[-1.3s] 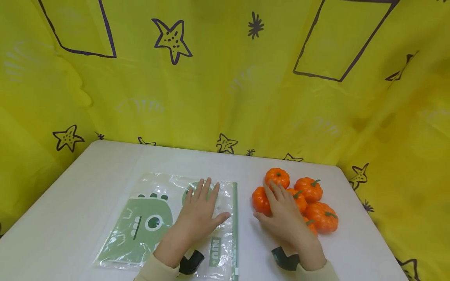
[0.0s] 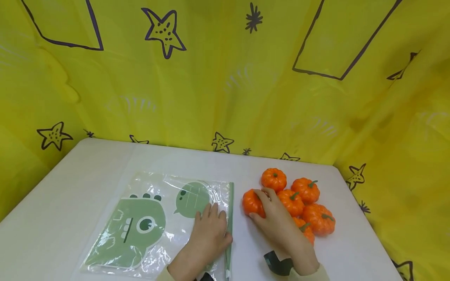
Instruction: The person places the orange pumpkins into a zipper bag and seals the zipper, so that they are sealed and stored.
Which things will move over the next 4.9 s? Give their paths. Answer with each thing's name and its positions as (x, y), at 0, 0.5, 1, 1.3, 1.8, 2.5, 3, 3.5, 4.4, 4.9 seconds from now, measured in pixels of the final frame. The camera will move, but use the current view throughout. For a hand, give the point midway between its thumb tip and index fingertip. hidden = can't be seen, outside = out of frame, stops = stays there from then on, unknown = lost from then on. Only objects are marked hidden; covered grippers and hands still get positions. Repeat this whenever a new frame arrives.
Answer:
clear zipper bag with green dinosaur print: (165, 224) (167, 219) (169, 216) (168, 215) (167, 214) (171, 214) (169, 215) (169, 212) (171, 214) (170, 217)
small orange pumpkin: (254, 203) (248, 202) (241, 203) (242, 206) (240, 204) (235, 198) (232, 199) (228, 199) (226, 197) (222, 193)
left hand: (228, 227) (226, 223) (228, 215) (228, 214) (231, 211) (234, 213) (233, 214) (227, 217) (229, 221) (227, 220)
right hand: (255, 204) (250, 203) (244, 204) (243, 208) (242, 207) (242, 203) (241, 204) (239, 204) (236, 215) (236, 209)

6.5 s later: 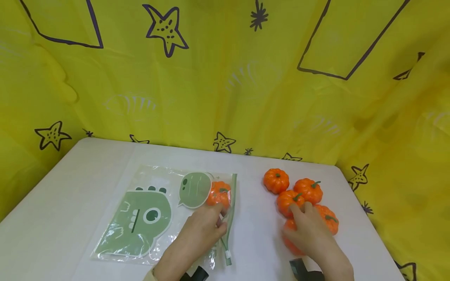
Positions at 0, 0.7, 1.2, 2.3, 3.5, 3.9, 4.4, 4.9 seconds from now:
clear zipper bag with green dinosaur print: (170, 215) (171, 215) (172, 215) (174, 212) (177, 213) (178, 209) (177, 207) (175, 204)
small orange pumpkin: (295, 236) (276, 227) (263, 220) (250, 205) (238, 202) (232, 200) (226, 195) (223, 194)
right hand: (290, 224) (270, 219) (259, 214) (254, 206) (248, 206) (246, 206) (244, 209) (242, 212)

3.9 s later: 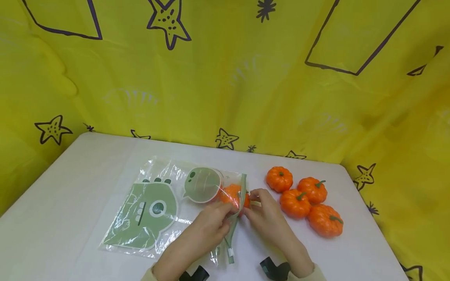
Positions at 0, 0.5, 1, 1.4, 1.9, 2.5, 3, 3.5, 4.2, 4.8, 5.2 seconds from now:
small orange pumpkin: (234, 198) (228, 193) (225, 192) (225, 192) (223, 190) stops
small orange pumpkin: (295, 204) (295, 204) (295, 204) (295, 204) (295, 204) (295, 204) (295, 204) (293, 202) (285, 205) (273, 204) (263, 202)
left hand: (236, 219) (234, 217) (222, 224) (222, 224) (226, 221) (227, 223) (225, 220) (228, 222) stops
right hand: (249, 205) (246, 208) (244, 210) (240, 209) (238, 207) (241, 208) (270, 194) (289, 201) (286, 202) (276, 203) (265, 202)

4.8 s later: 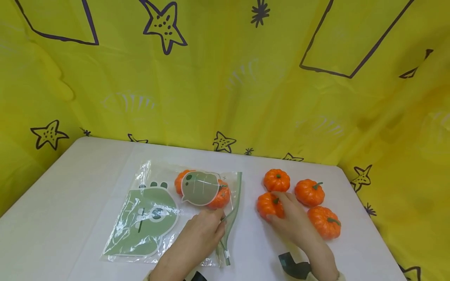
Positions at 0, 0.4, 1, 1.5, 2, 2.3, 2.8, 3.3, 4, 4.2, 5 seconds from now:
small orange pumpkin: (271, 206) (261, 205) (243, 208) (239, 204) (236, 203) (242, 198) (238, 198) (234, 198) (230, 201) (230, 200) (226, 196)
left hand: (226, 228) (227, 227) (229, 222) (230, 220) (229, 219) (229, 221) (229, 222) (231, 224) (225, 227) (224, 229) (227, 225)
right hand: (273, 205) (263, 204) (247, 208) (246, 206) (244, 205) (250, 202) (246, 202) (247, 205) (245, 216) (243, 219) (240, 214)

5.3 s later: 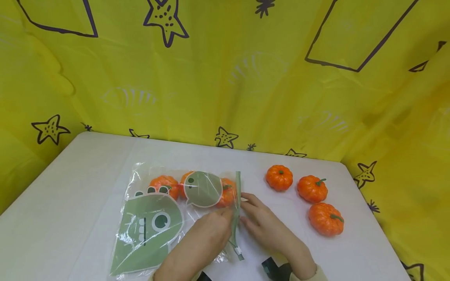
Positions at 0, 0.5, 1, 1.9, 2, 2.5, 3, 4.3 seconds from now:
clear zipper bag with green dinosaur print: (179, 216) (181, 215) (192, 211) (190, 204) (190, 204) (190, 205) (191, 207) (186, 204)
small orange pumpkin: (279, 177) (279, 177) (279, 177) (279, 177) (279, 177) (279, 177) (279, 177) (272, 185)
left hand: (232, 220) (234, 214) (233, 218) (232, 229) (232, 233) (233, 232) (237, 232) (239, 224)
right hand: (241, 211) (243, 210) (249, 216) (250, 215) (249, 215) (248, 213) (245, 212) (271, 189)

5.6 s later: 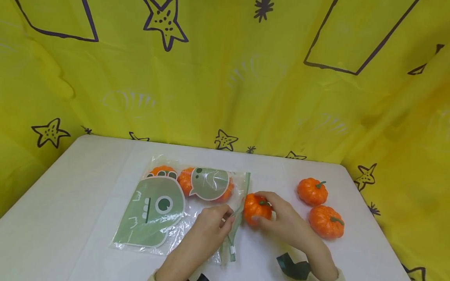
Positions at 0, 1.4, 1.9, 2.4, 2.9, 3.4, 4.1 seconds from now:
clear zipper bag with green dinosaur print: (185, 206) (182, 203) (180, 201) stops
small orange pumpkin: (257, 210) (242, 225) (240, 220) (236, 218) (233, 220) (227, 219) (211, 208)
left hand: (237, 220) (231, 213) (231, 211) (232, 214) (233, 219) (236, 218) (239, 218)
right hand: (256, 208) (239, 225) (237, 218) (244, 220) (247, 225) (241, 226) (238, 235)

